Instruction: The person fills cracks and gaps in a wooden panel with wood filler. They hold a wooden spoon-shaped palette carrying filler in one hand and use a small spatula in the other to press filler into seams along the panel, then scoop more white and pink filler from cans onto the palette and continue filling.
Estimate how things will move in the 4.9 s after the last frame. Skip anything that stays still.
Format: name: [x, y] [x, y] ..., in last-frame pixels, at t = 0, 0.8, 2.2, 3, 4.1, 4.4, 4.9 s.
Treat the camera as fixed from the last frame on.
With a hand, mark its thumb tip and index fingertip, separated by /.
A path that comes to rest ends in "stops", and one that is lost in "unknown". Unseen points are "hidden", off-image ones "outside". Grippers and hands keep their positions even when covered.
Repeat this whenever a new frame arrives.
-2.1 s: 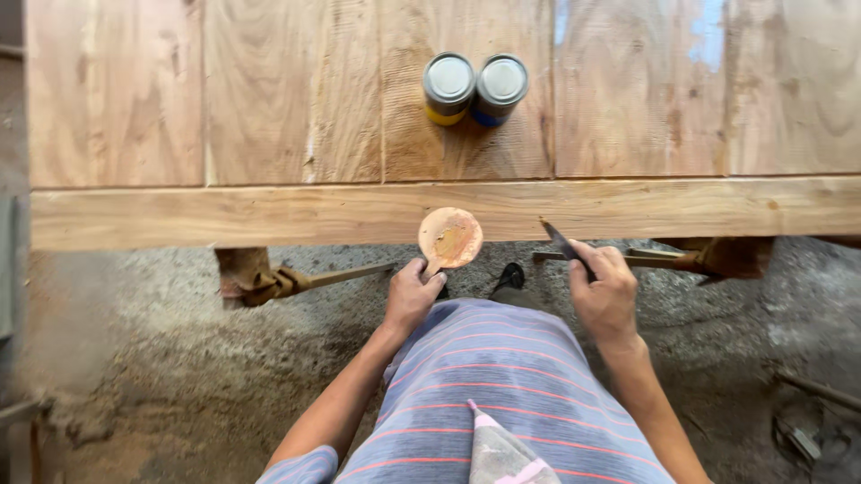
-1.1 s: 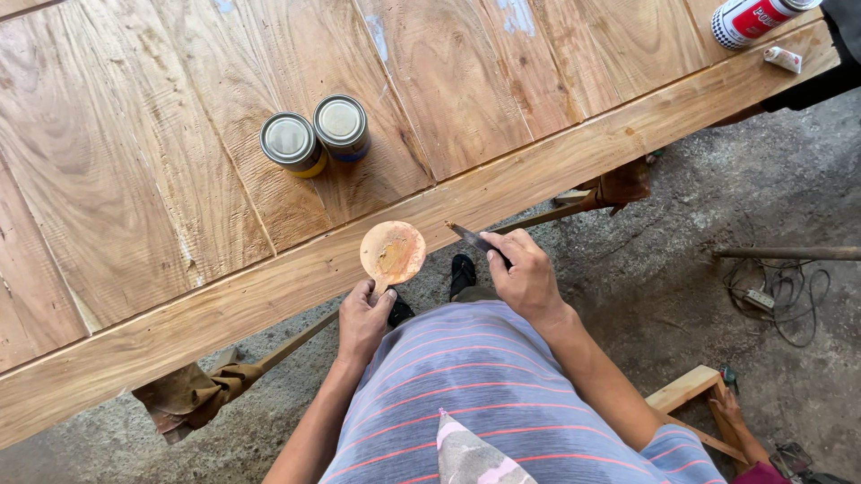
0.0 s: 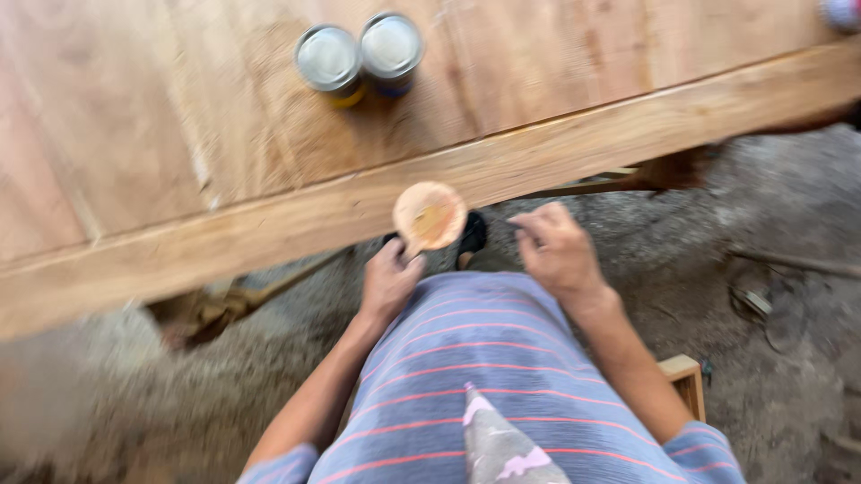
round wooden spoon-shaped palette: [429, 218] [423, 219] [301, 200] stops
small dark metal spatula: [519, 226] [439, 240] [458, 129] [586, 107] [588, 112] [579, 120] [500, 155]
left hand: [421, 258]/[414, 252] [419, 261]/[413, 252] [408, 284]/[397, 283] [460, 191]/[449, 159] [361, 326]/[330, 327] [359, 293]/[327, 279] [326, 247]/[291, 255]
right hand: [520, 233]/[513, 221] [464, 243]/[450, 234] [446, 133]/[444, 133] [572, 108]/[565, 115] [579, 106]/[569, 112] [564, 121]/[554, 113] [487, 151]/[481, 140]

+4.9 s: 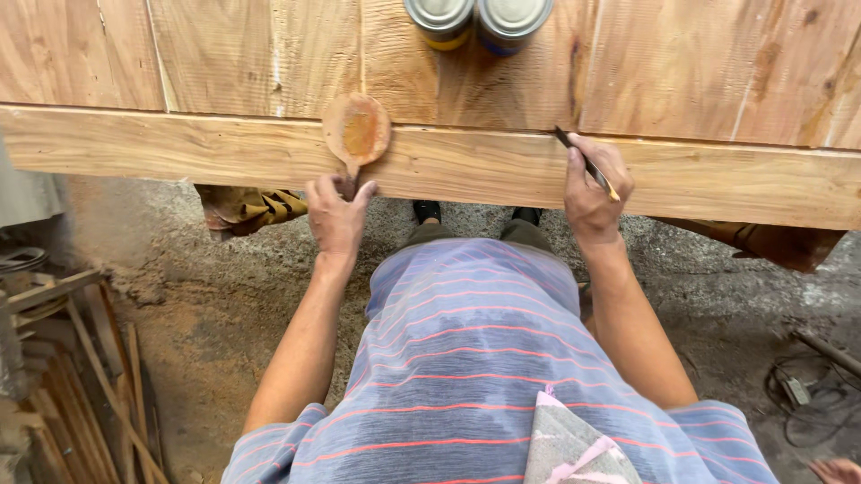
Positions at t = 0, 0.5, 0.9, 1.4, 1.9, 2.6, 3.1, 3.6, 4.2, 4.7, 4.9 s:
round wooden spoon-shaped palette: [357, 132] [305, 132] [220, 139] [240, 140] [231, 150] [253, 144] [263, 147] [278, 140] [233, 154] [225, 169] [215, 181]
small dark metal spatula: [587, 163] [473, 164] [463, 161] [447, 151] [511, 153] [574, 162] [573, 161] [546, 176] [426, 136] [372, 125] [437, 119]
left hand: [373, 188]/[338, 184] [329, 185]/[311, 199] [267, 190]/[259, 203] [278, 193]/[269, 205] [267, 203]/[256, 215] [286, 198]/[276, 206] [291, 201]/[281, 207] [301, 195]/[290, 201] [271, 205]/[262, 216] [270, 216]/[261, 228] [264, 226]/[255, 240]
right hand: [574, 153]/[573, 138] [467, 146]/[464, 135] [450, 149]/[446, 135] [435, 143]/[429, 138] [493, 147]/[492, 139] [556, 130]/[545, 123] [576, 144]/[577, 134] [543, 151]/[542, 139] [401, 137]/[398, 132] [359, 123]/[352, 117] [413, 122]/[409, 115]

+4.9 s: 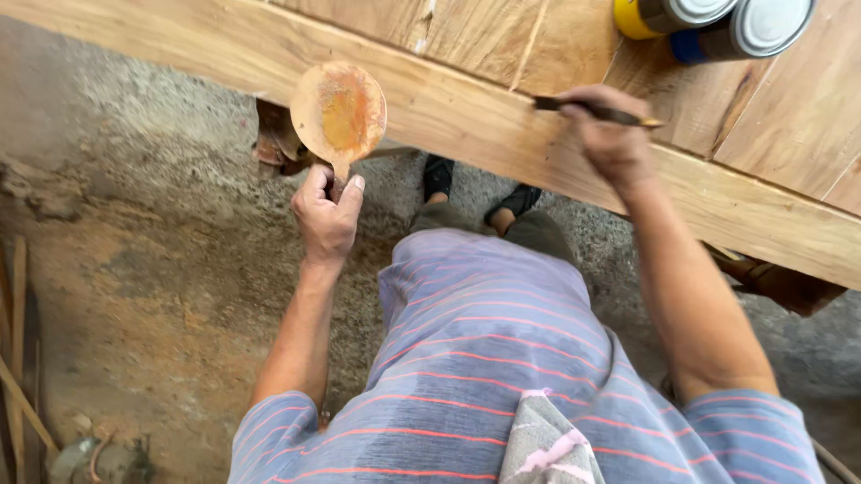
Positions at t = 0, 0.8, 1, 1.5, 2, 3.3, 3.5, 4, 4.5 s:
round wooden spoon-shaped palette: [339, 114] [289, 147] [291, 122] [367, 102] [466, 108] [584, 111] stops
small dark metal spatula: [596, 112] [615, 116] [738, 173] [768, 213] [783, 225] [725, 185] [715, 173] [689, 164] [699, 166]
left hand: [358, 178]/[340, 192] [339, 199]/[324, 218] [338, 182]/[323, 200] [379, 172]/[358, 183] [440, 174]/[415, 176] [528, 127]/[517, 130] [536, 116]/[521, 118] [543, 117]/[527, 106] [539, 116]/[524, 107]
right hand: [565, 106]/[563, 97] [592, 111]/[590, 102] [710, 148]/[707, 141] [759, 188]/[758, 177] [783, 208]/[780, 204] [735, 203]/[726, 194] [735, 192]/[724, 180] [712, 184]/[693, 168] [728, 180]/[702, 169]

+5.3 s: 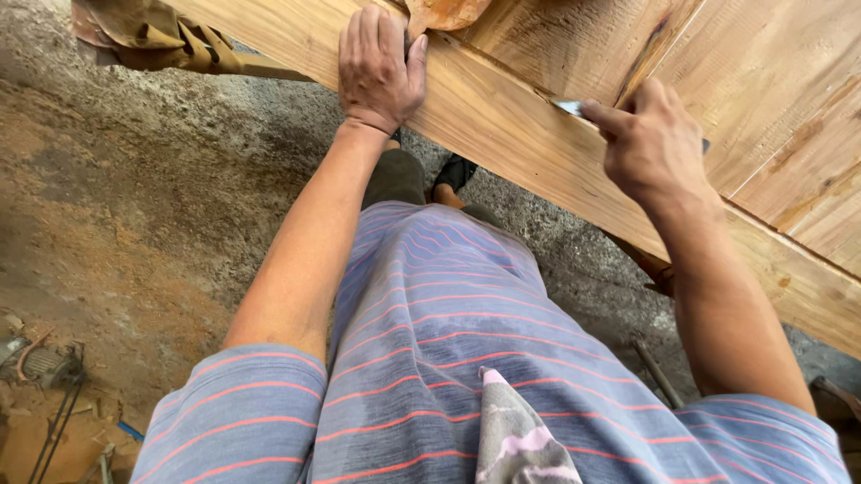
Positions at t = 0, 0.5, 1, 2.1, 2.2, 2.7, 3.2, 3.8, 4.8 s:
small dark metal spatula: [584, 112] [614, 138] [596, 125] [576, 117] [600, 129] [606, 134] [570, 110] [624, 142] [606, 138]
right hand: [615, 128]/[592, 118] [625, 143]/[622, 124] [611, 132]/[605, 121] [615, 151]/[597, 131] [619, 148]/[600, 132] [611, 149]/[594, 131] [610, 137]/[588, 123] [631, 149]/[612, 139] [631, 146]/[626, 141]

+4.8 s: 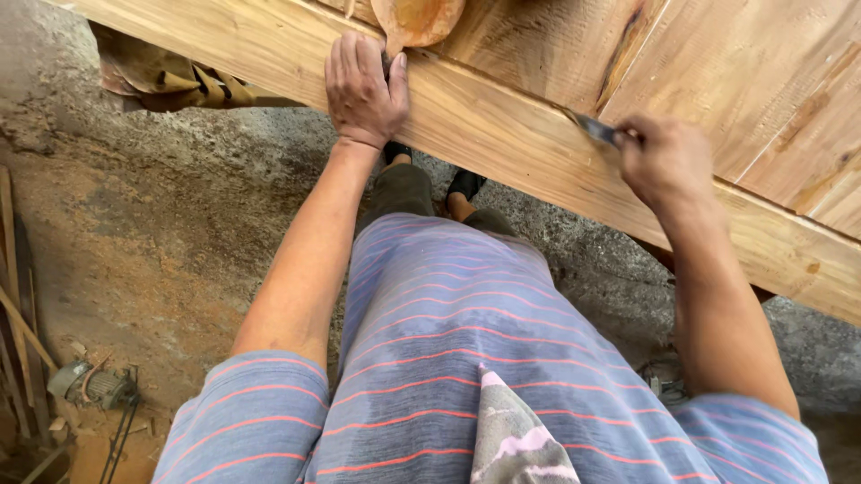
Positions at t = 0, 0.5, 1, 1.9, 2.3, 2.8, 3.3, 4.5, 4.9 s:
round wooden spoon-shaped palette: [417, 19] [417, 19] [417, 19] [417, 19] [417, 19] [417, 19] [371, 82] [376, 99] [380, 101]
small dark metal spatula: [600, 132] [613, 129] [553, 105] [546, 156] [493, 159] [535, 225] [585, 227] [558, 227] [535, 227]
left hand: [400, 53]/[379, 53] [404, 54]/[380, 54] [405, 54]/[383, 53] [460, 128]/[448, 74] outside [417, 139]/[407, 96] [323, 129]/[315, 105] [333, 123]/[331, 119] [343, 126]/[341, 121]
right hand: [626, 137]/[620, 133] [613, 133]/[609, 122] [583, 123]/[578, 114] [527, 157]/[528, 161] [480, 177]/[482, 166] [527, 244]/[536, 231] [569, 235]/[592, 223] [542, 246]/[564, 237] [520, 239]/[540, 227]

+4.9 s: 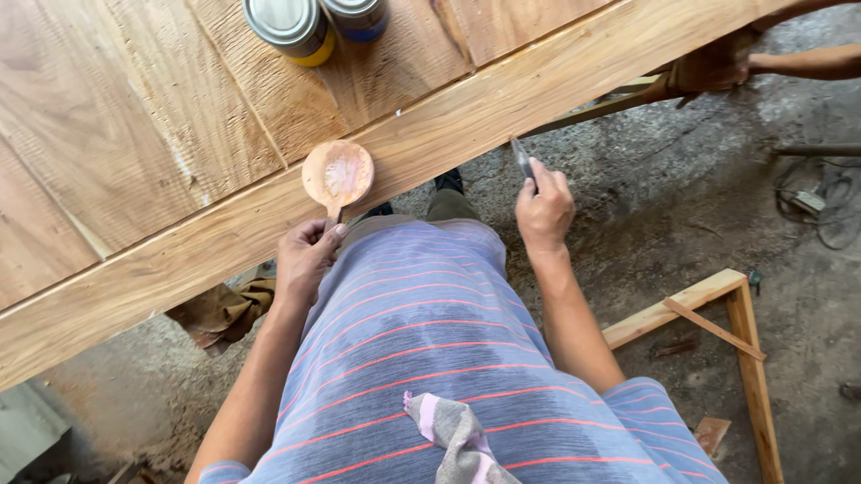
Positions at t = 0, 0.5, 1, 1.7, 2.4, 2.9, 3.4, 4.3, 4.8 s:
round wooden spoon-shaped palette: [338, 175] [345, 165] [372, 154] [362, 202] [363, 183] [362, 208] [357, 202] [335, 203] [388, 136]
small dark metal spatula: [525, 164] [565, 131] [590, 50] [483, 66] [470, 66] [467, 74] [478, 67] [475, 66] [536, 24]
left hand: [343, 228]/[340, 228] [330, 215]/[332, 218] [351, 227]/[361, 223] [371, 268]/[383, 264] [373, 246]/[383, 242] [376, 265]/[388, 261] [373, 258]/[385, 257] [367, 254]/[380, 256] [406, 214]/[395, 205]
right hand: [524, 182]/[527, 160] [573, 141]/[575, 118] [603, 61]/[599, 41] [512, 65]/[491, 61] [501, 59]/[476, 62] [502, 64]/[477, 68] [504, 59]/[481, 64] [490, 59]/[465, 68] [560, 21]/[543, 24]

